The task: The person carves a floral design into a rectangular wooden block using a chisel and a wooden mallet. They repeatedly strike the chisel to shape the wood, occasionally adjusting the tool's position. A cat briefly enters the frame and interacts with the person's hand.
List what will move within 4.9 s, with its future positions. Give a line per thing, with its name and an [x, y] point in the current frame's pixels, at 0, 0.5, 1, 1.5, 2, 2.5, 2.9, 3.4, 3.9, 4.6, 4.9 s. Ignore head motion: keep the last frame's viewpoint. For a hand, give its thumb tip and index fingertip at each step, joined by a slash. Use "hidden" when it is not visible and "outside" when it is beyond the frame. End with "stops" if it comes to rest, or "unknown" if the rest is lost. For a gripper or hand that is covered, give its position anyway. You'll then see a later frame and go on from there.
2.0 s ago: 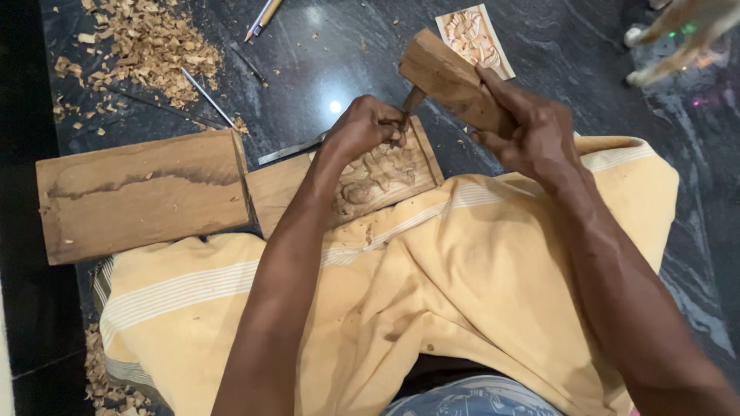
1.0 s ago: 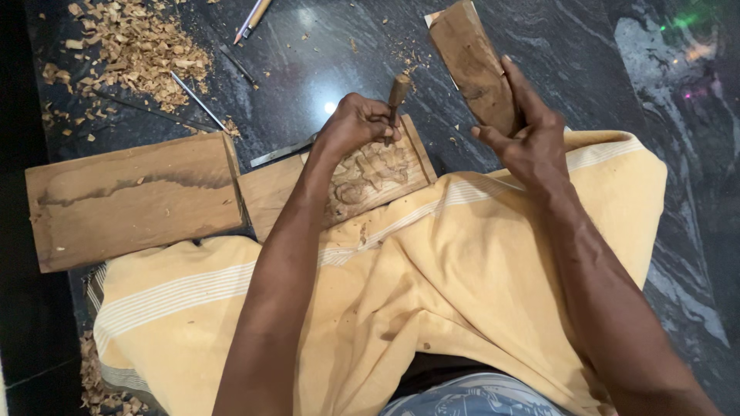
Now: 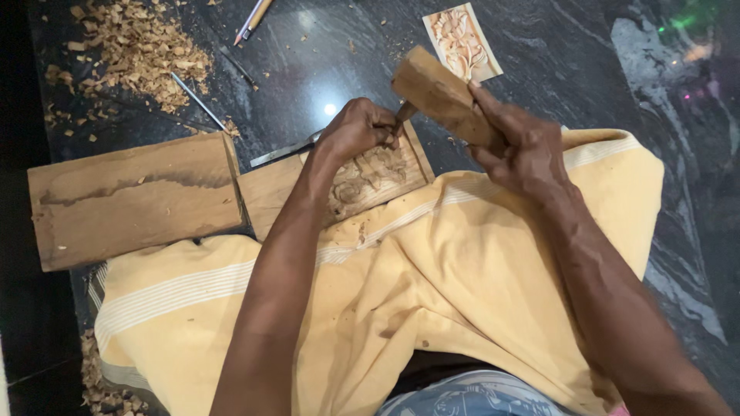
wooden block mallet: [449, 101] [485, 72] [465, 73] [441, 84] [438, 91] [476, 71] [478, 80] [460, 98] [463, 95] [486, 72] [480, 74]
small dark-handled chisel: [401, 118] [386, 106] [389, 109] [389, 110] [391, 120] [399, 110] [406, 113] [407, 116] [408, 115] [385, 101] [394, 109]
left hand: [392, 135]/[398, 137] [389, 125]/[390, 124] [387, 128]/[390, 127] [383, 128]/[389, 129] [386, 134]/[393, 132] [397, 130]/[400, 129] [400, 129]/[408, 130] [397, 131]/[406, 134] [396, 132]/[405, 133] [386, 121]/[392, 119] [391, 128]/[397, 126]
right hand: [470, 148]/[473, 89] [478, 138]/[514, 63] [462, 135]/[494, 62] [458, 141]/[465, 74] [455, 145]/[462, 76] [474, 133]/[506, 62] [472, 142]/[505, 71] [472, 157]/[495, 86] [469, 154]/[489, 83] [480, 136]/[518, 63] [475, 138]/[510, 66]

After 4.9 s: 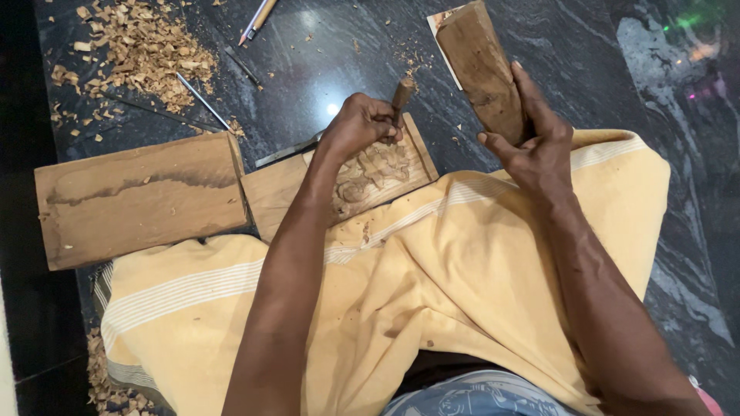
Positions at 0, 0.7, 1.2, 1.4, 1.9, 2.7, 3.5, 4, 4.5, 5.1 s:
wooden block mallet: [484, 74] [457, 94] [484, 79] [484, 79] [467, 99] [517, 76] [501, 87] [487, 94] [476, 99] [513, 85]
small dark-handled chisel: [398, 109] [402, 114] [404, 109] [406, 110] [412, 113] [394, 105] [409, 113] [414, 117] [417, 118] [406, 108]
left hand: [395, 128]/[400, 126] [399, 130]/[405, 127] [403, 129]/[407, 127] [404, 131]/[408, 130] [404, 131]/[410, 134] [393, 125]/[401, 119] [403, 132]/[408, 134] [401, 132]/[412, 135] [402, 131]/[410, 139] [401, 130]/[411, 126]
right hand: [479, 138]/[515, 66] [468, 150]/[487, 80] [479, 142]/[516, 71] [477, 143]/[515, 70] [477, 155]/[495, 84] [501, 141]/[544, 71] [489, 149]/[529, 83] [480, 153]/[516, 86] [476, 157]/[503, 87] [498, 146]/[543, 80]

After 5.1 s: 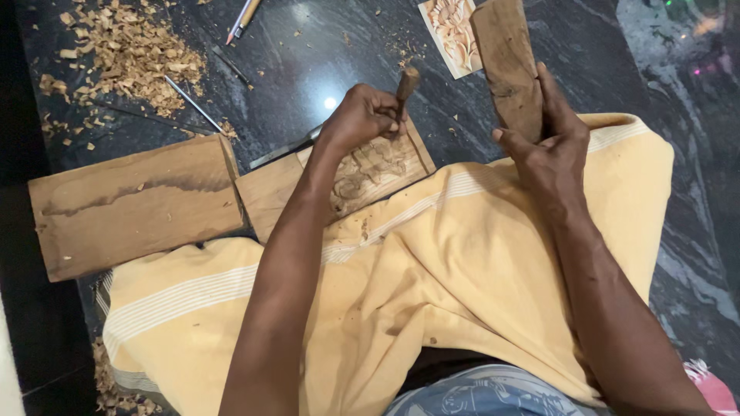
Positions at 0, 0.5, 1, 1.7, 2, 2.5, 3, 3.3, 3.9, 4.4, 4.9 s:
wooden block mallet: [510, 70] [485, 81] [460, 97] [480, 86] [469, 89] [464, 83] [464, 88] [458, 88] [422, 95] [458, 75] [432, 86]
small dark-handled chisel: [401, 99] [405, 108] [409, 110] [319, 67] [310, 76] [318, 109] [349, 115] [354, 120] [374, 125] [347, 111] [369, 124]
left hand: [398, 122]/[407, 117] [396, 130]/[405, 128] [396, 128]/[405, 131] [322, 101]/[329, 88] [327, 96]/[327, 87] [337, 121]/[337, 113] [359, 130]/[364, 126] [361, 134]/[366, 129] [371, 140]/[377, 128] [353, 127]/[362, 124] [369, 140]/[375, 133]
right hand: [497, 134]/[540, 65] [478, 145]/[516, 73] [472, 160]/[492, 87] [477, 146]/[503, 81] [462, 134]/[474, 79] [456, 132]/[471, 75] [455, 134]/[475, 74] [450, 137]/[470, 78] [436, 152]/[453, 82] [453, 137]/[490, 62] [436, 148]/[467, 77]

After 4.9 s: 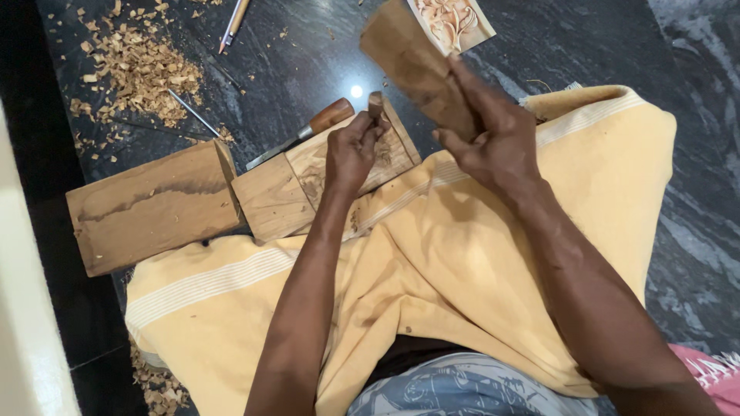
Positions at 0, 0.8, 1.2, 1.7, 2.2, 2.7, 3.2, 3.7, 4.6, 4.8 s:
wooden block mallet: [421, 72] [449, 65] [433, 67] [403, 95] [435, 66] [427, 76] [405, 94] [422, 70] [438, 81] [435, 86]
small dark-handled chisel: [375, 113] [361, 111] [369, 114] [376, 120] [376, 118] [360, 114] [377, 123] [371, 122] [277, 101] [275, 95]
left hand: [376, 130]/[381, 122] [372, 124]/[377, 120] [375, 129]/[382, 123] [374, 134]/[380, 122] [376, 132]/[385, 123] [370, 124]/[378, 120] [378, 133]/[384, 123] [375, 133]/[384, 125] [268, 121]/[276, 106] [267, 115]/[275, 102]
right hand: [433, 134]/[454, 58] [456, 127]/[484, 46] [448, 132]/[473, 50] [441, 144]/[426, 83] [447, 122]/[478, 45] [445, 135]/[459, 56] [443, 135]/[434, 73] [446, 127]/[467, 61] [442, 126]/[457, 83] [435, 126]/[447, 87]

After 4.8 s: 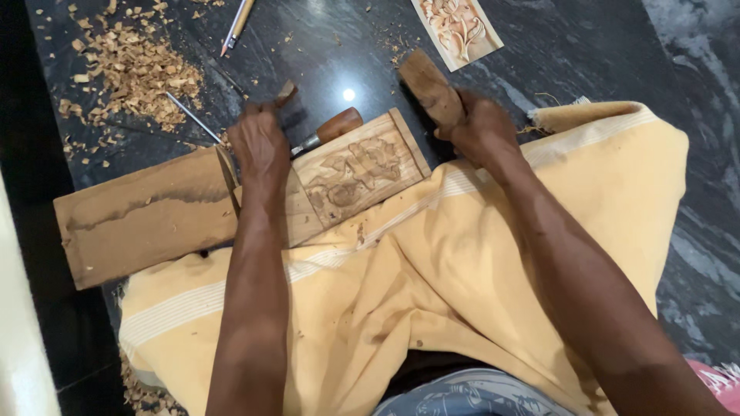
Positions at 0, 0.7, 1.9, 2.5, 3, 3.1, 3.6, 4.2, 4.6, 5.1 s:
wooden block mallet: [436, 95] [425, 93] [419, 85] [418, 79] [633, 34] [686, 38] [674, 66] [674, 70] stops
small dark-handled chisel: [280, 101] [263, 123] stops
large chisel with orange wooden handle: [310, 142] [321, 134] [199, 125] [200, 141] [471, 129] [485, 133] [490, 147] [485, 144] stops
left hand: [265, 119]/[274, 107] [332, 132]/[323, 113] [152, 58]/[165, 65] [114, 65]/[174, 43] [542, 118]/[516, 47] [567, 121]/[556, 86] [559, 145]/[551, 110] [556, 140]/[544, 108] [564, 141]/[549, 107] [562, 139]/[541, 112]
right hand: [436, 134]/[448, 95] [445, 107]/[445, 80] [441, 118]/[441, 67] [432, 115]/[442, 74] [589, 95]/[610, 62] [633, 106]/[634, 103] [652, 105]/[644, 108] [649, 104]/[645, 109] [650, 107]/[649, 113] [647, 107]/[658, 131]

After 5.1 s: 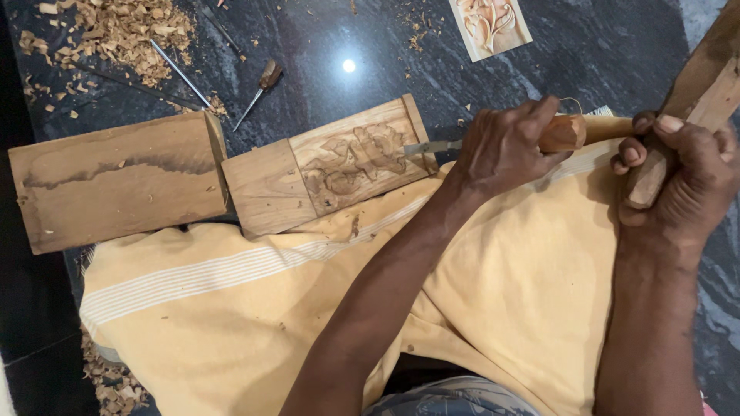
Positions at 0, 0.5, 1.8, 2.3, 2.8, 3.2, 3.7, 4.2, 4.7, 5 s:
wooden block mallet: [700, 97] [698, 98] [699, 100] [688, 88] [724, 138] [620, 106] [627, 106] [629, 116] [645, 113] [694, 102]
large chisel with orange wooden handle: [495, 141] [494, 142] [495, 139] [458, 62] [496, 127] [497, 118] [500, 124] stops
left hand: [570, 148]/[554, 117] [569, 152]/[555, 114] [573, 147]/[557, 102] [500, 44]/[488, 22] [548, 122]/[540, 95] [564, 113]/[550, 75] [552, 125]/[551, 77] [553, 116]/[562, 88] [539, 115]/[562, 76] [541, 119]/[559, 88]
right hand: [665, 129]/[671, 154] [662, 128]/[675, 155] [662, 132]/[672, 162] [621, 128]/[663, 110] [651, 153]/[739, 131] [602, 185]/[685, 113] [595, 183]/[679, 109] [592, 180]/[645, 118] [598, 177]/[656, 121] [608, 171]/[652, 126]

